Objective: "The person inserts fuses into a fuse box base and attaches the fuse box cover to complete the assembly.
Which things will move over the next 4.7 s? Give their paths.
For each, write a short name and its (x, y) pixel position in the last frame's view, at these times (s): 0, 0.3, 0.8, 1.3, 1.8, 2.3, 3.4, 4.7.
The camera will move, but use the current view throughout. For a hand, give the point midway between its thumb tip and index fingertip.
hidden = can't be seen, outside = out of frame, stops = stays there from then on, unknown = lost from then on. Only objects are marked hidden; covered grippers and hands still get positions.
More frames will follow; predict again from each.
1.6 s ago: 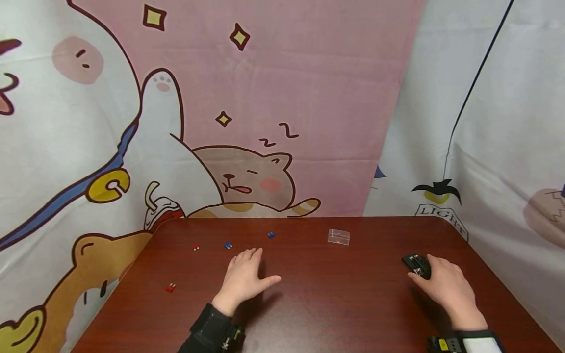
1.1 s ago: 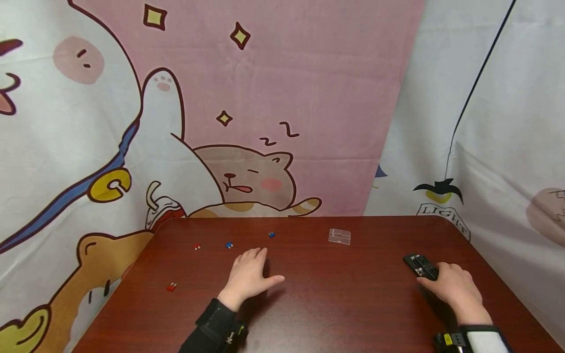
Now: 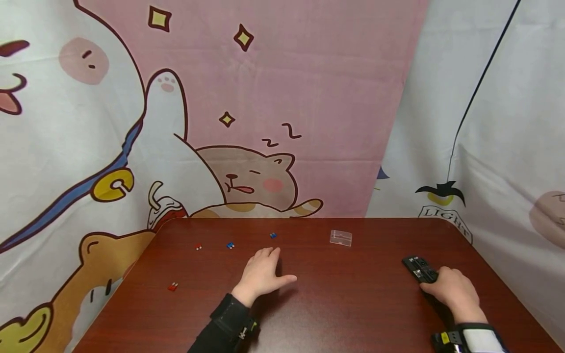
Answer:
black fuse box base: (423, 272) (414, 267) (384, 265) (353, 266) (331, 272) (316, 277) (307, 280) (308, 280)
left hand: (286, 266) (291, 267) (294, 267) (296, 268) (300, 270) (303, 280) (294, 286) (293, 287)
right hand: (435, 289) (424, 282) (395, 274) (362, 275) (338, 280) (324, 285) (315, 286) (317, 284)

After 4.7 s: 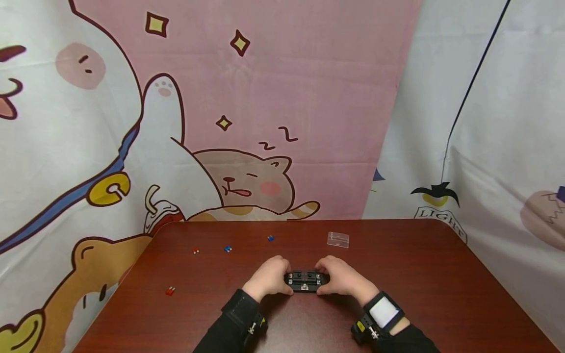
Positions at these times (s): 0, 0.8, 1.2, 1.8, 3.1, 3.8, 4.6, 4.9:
left hand: (291, 289) (288, 286) (285, 265) (275, 245) (270, 240) (273, 241) stops

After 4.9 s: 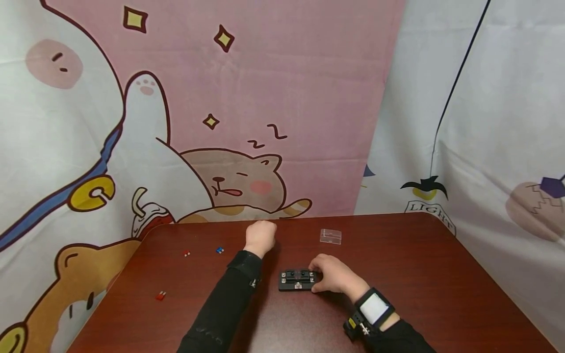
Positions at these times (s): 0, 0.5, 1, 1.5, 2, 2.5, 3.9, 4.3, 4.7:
left hand: (269, 239) (279, 241) (292, 249) (300, 260) (303, 265) (306, 268) (305, 271) stops

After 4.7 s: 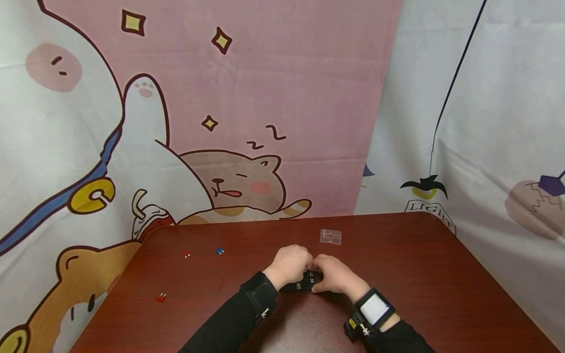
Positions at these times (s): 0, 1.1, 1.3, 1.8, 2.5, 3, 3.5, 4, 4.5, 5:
left hand: (305, 274) (299, 268) (292, 266) (273, 263) (248, 255) (235, 254) (223, 250) (216, 251) stops

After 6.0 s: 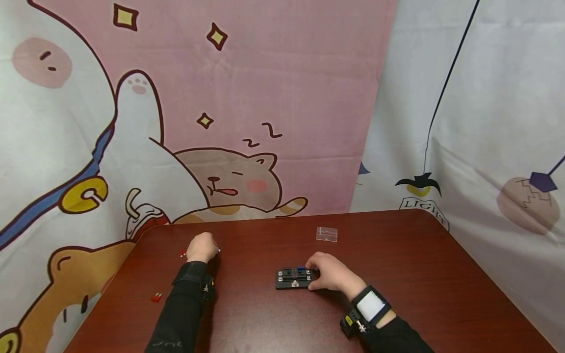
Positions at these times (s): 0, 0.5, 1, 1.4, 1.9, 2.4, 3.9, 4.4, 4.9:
small blue blade fuse: (218, 250) (219, 250) hidden hidden hidden hidden hidden hidden (298, 270)
left hand: (210, 253) (211, 253) (211, 252) (214, 250) (226, 245) (241, 245) (280, 261) (290, 268) (298, 272)

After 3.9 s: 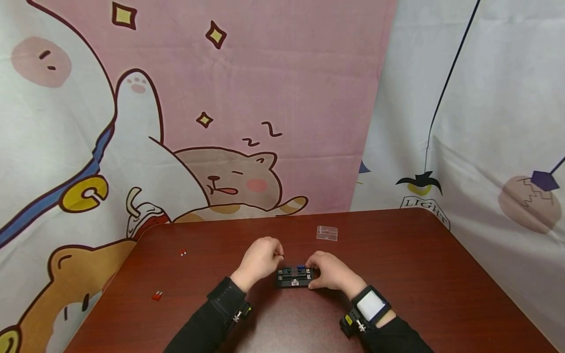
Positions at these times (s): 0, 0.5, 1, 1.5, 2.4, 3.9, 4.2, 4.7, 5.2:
left hand: (280, 260) (290, 267) (297, 272) (301, 272) stops

